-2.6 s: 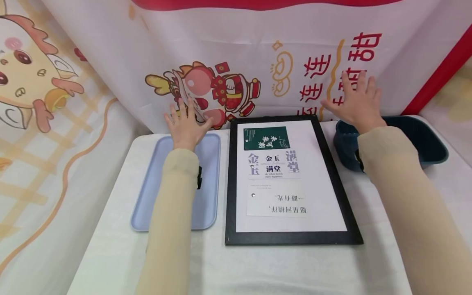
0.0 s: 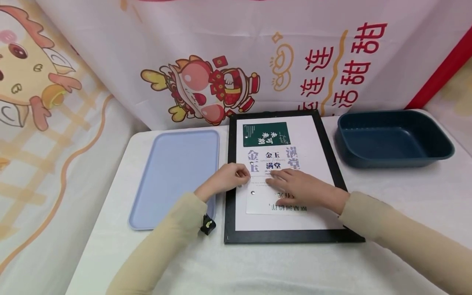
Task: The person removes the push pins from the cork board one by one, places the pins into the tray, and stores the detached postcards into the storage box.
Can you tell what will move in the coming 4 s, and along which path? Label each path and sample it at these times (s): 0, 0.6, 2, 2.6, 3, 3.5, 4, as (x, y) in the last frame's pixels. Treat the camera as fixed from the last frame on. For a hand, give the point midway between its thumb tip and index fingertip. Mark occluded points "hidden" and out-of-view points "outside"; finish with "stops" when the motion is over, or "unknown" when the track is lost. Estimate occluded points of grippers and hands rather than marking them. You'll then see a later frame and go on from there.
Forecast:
left hand: (246, 179) (249, 190) stops

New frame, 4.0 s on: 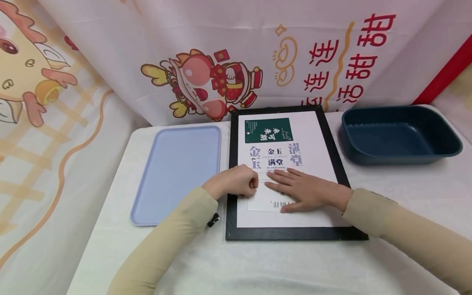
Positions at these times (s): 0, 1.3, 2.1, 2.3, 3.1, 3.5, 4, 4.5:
silver push pin: hidden (254, 188) (255, 189) (254, 187) (236, 156) (218, 150) (208, 150) (205, 153)
left hand: (250, 190) (251, 191) (250, 190) (249, 188) (232, 156) (215, 147) (204, 148) (201, 151)

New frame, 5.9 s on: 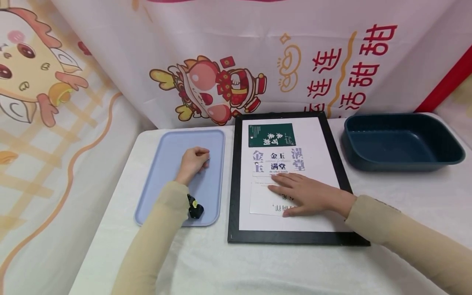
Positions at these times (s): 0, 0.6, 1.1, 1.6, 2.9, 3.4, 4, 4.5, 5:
white postcard with dark lettering: (277, 199) (277, 199) (277, 199) (281, 200) (288, 192) (296, 180) (305, 157) (313, 143) (336, 131)
left hand: (206, 153) (232, 149) (239, 155) stops
right hand: (270, 201) (274, 200) (276, 201) (275, 201) (283, 176) (292, 166) (310, 148) (325, 139) (348, 129)

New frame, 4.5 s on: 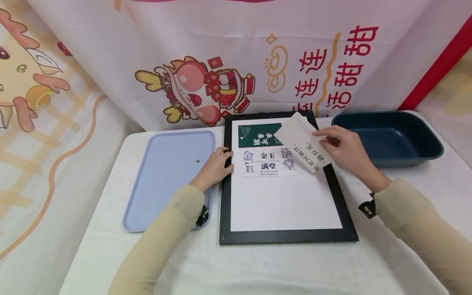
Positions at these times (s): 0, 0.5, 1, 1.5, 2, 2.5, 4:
white postcard with dark lettering: (302, 143) (325, 130) (349, 123) (367, 120) (380, 125) (383, 132) (374, 143)
right hand: (314, 138) (335, 128) (359, 121) (379, 118) (391, 121) (394, 130) (381, 147)

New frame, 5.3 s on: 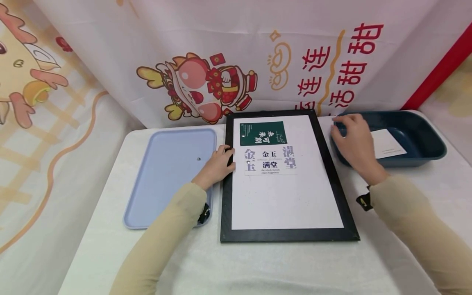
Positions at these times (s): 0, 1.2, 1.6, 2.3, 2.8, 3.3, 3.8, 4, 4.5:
right hand: (329, 124) (266, 161) stops

